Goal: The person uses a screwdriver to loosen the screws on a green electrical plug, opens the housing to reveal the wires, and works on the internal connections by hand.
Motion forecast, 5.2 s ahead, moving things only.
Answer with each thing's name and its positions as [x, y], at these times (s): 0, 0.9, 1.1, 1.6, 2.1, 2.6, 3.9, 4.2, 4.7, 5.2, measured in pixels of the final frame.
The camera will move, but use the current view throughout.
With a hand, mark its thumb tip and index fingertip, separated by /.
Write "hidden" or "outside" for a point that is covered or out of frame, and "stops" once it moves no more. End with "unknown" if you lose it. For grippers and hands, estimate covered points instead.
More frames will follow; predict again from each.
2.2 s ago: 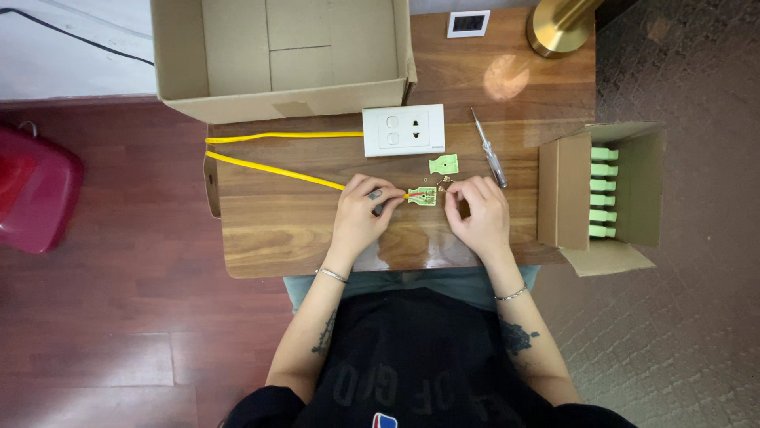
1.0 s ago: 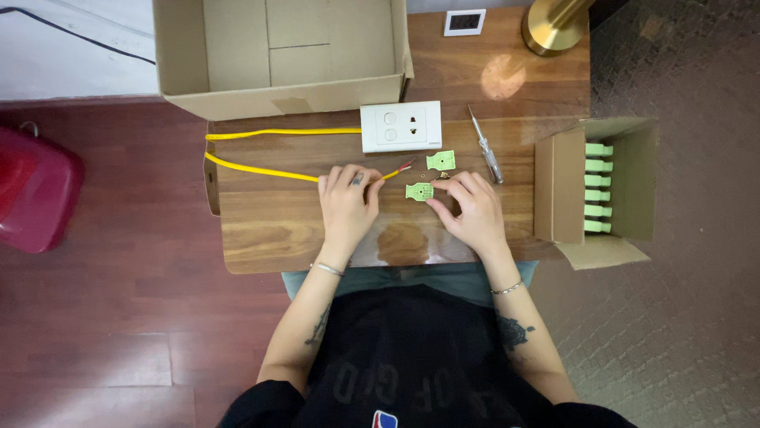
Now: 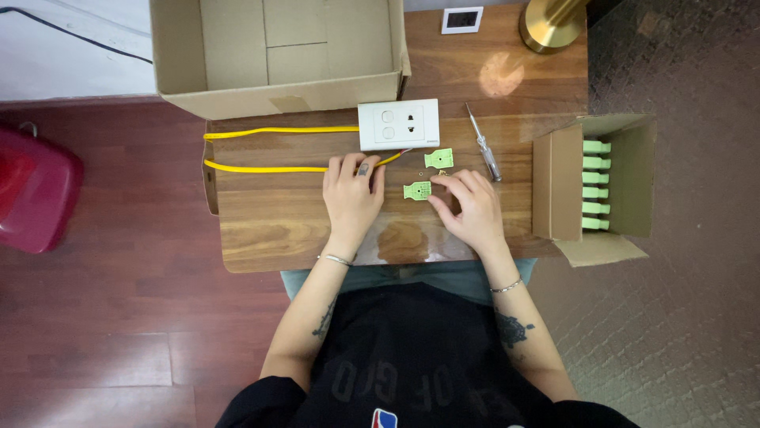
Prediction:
green plug cover: [439, 158] [439, 158] [439, 158] [439, 158] [439, 158] [439, 158] [455, 157] [449, 163] [418, 190] [417, 194]
brass plug prong: [442, 172] [442, 172] [442, 172] [442, 172] [445, 175] [428, 186] [429, 188] [430, 188] hidden hidden
left hand: [380, 166]/[377, 162] [416, 201]/[413, 182] [415, 201]/[412, 182] [414, 200]/[412, 181] [413, 200]/[412, 182] [413, 201]/[412, 183] [413, 202]/[412, 184] [412, 203]/[413, 184] [410, 205]/[411, 176] [412, 197]/[411, 186]
right hand: [432, 198]/[431, 183] [436, 197]/[436, 195] [435, 196]/[434, 195] [451, 180]/[453, 178] [454, 178]/[455, 180] [434, 186]/[435, 187] [449, 168]/[466, 147] [443, 176]/[456, 157] [420, 203]/[422, 181] [420, 202]/[419, 186]

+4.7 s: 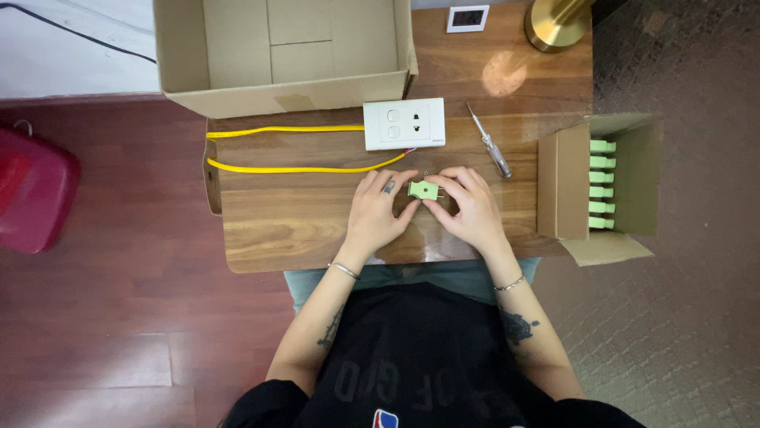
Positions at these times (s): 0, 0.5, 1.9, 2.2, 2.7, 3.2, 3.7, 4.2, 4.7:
green plug base: [423, 193] [423, 197] [426, 196] [429, 195] [427, 195] [425, 194] [414, 178] [414, 168] [421, 172]
green plug cover: [424, 189] [423, 193] [426, 193] [429, 191] [427, 192] [425, 192] [416, 179] [414, 170] [421, 173]
left hand: [415, 204]/[417, 175] [418, 196]/[417, 185] [424, 175]/[418, 173] [422, 194]/[420, 192] [417, 207]/[417, 199] [412, 204]/[426, 194] [409, 187]/[410, 169] [408, 173]/[418, 160] [413, 177]/[423, 168]
right hand: [426, 202]/[427, 180] [425, 201]/[425, 185] [430, 203]/[433, 197] [429, 202]/[432, 194] [430, 202]/[434, 192] [432, 198]/[434, 186] [440, 177]/[437, 176] [438, 170]/[435, 171] [431, 165]/[427, 167]

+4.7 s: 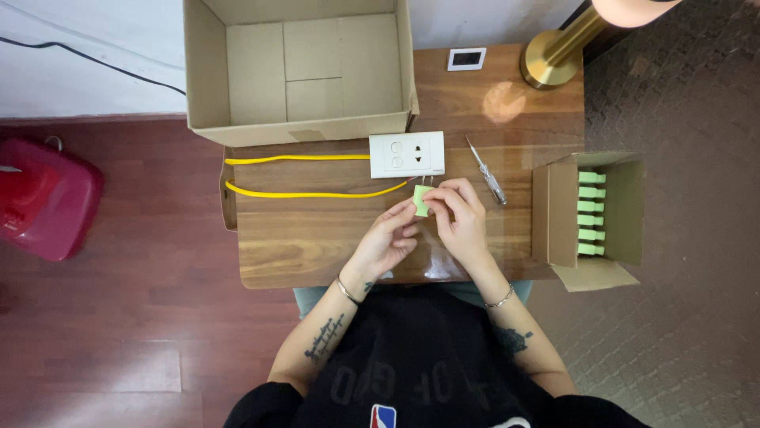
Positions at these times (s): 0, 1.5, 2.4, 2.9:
green plug base: [422, 200] [408, 189] stops
green plug cover: [422, 201] [408, 190] stops
clear-handled screwdriver: [486, 171] [453, 209] stops
small screw: [424, 199] [412, 190] stops
left hand: [414, 205]/[424, 196] [404, 195]/[411, 182] [402, 196]/[406, 185] [405, 201]/[404, 189]
right hand: [430, 197]/[426, 198] [464, 221]/[459, 215] [452, 219]/[462, 217] [459, 211]/[459, 200]

